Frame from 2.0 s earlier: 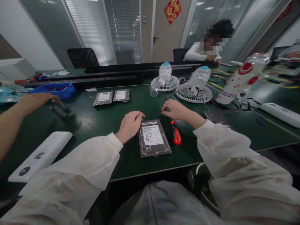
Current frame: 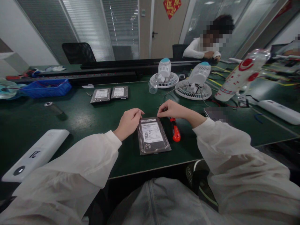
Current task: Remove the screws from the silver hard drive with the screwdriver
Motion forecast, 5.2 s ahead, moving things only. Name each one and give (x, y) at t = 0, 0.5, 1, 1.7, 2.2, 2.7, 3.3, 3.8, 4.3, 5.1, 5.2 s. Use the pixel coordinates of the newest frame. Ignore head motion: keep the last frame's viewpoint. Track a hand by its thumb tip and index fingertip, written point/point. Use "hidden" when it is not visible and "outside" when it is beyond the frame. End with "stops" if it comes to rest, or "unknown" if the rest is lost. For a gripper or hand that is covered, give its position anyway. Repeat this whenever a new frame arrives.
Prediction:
red and black screwdriver: (175, 129) (175, 129) (175, 129) (175, 129) (174, 126) (195, 121) (215, 105) (184, 65) (188, 79) (174, 83) (174, 83)
left hand: (140, 111)/(144, 116) (140, 111)/(144, 116) (140, 111)/(144, 116) (140, 111)/(144, 116) (140, 112)/(145, 115) (140, 112)/(145, 115) (143, 113)/(146, 113) (150, 115)/(151, 117) (157, 124)/(155, 118) (157, 125)/(157, 117) (157, 125)/(157, 117)
right hand: (158, 116)/(158, 118) (158, 117)/(158, 118) (159, 115)/(159, 116) (160, 113)/(159, 113) (168, 133)/(173, 122) (192, 123)/(194, 117) (214, 97)/(238, 91) (184, 65)/(201, 33) (186, 70)/(207, 47) (169, 80)/(183, 60) (169, 81)/(182, 60)

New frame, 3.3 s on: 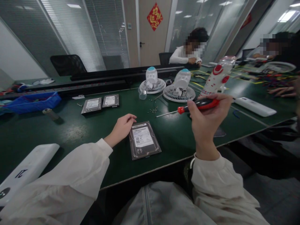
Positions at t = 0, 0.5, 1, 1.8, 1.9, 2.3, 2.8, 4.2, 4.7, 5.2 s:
red and black screwdriver: (193, 107) (164, 75) (169, 86) (157, 91) (157, 91) (154, 90) (155, 91) (210, 111) (207, 109) (199, 91)
left hand: (133, 119)/(137, 119) (140, 120)/(143, 122) (148, 128)/(146, 123) stops
right hand: (190, 100)/(208, 94) (163, 75)/(172, 50) (166, 78)/(180, 60) (152, 89)/(161, 71) (152, 89)/(160, 71) (152, 90)/(155, 68) (151, 86)/(148, 76) (217, 107)/(221, 108) (213, 104)/(217, 106) (205, 83)/(220, 78)

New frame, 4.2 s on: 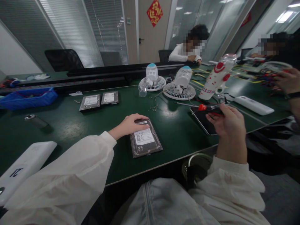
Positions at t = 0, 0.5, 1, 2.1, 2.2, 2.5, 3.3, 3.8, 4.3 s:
red and black screwdriver: (211, 109) (208, 107) (201, 88) (159, 88) (159, 88) (157, 88) (156, 89) (152, 87) (152, 88)
right hand: (218, 104)/(222, 106) (214, 102)/(218, 103) (208, 80)/(223, 75) (161, 87)/(164, 65) (160, 87)/(164, 65) (152, 87)/(154, 68) (151, 77)/(144, 65) (148, 80)/(146, 66) (153, 80)/(146, 63)

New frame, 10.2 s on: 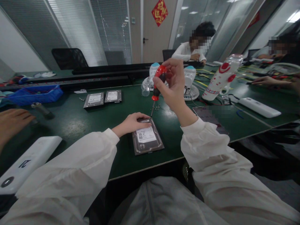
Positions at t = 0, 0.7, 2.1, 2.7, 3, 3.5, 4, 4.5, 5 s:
right hand: (155, 79)/(162, 68) (159, 78)/(159, 66) (162, 76)/(156, 64) (159, 78)/(159, 64) (164, 76)/(156, 63) (158, 77)/(161, 62) (157, 79)/(159, 64) (158, 79)/(160, 67) (156, 78)/(165, 68)

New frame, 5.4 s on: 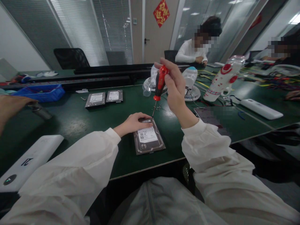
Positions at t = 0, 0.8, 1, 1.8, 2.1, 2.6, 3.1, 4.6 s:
right hand: (167, 76)/(159, 62) (168, 76)/(161, 60) (159, 80)/(162, 63) (161, 80)/(162, 66) (158, 81)/(164, 68) (160, 78)/(161, 68) (163, 78)/(160, 60) (157, 84)/(160, 62)

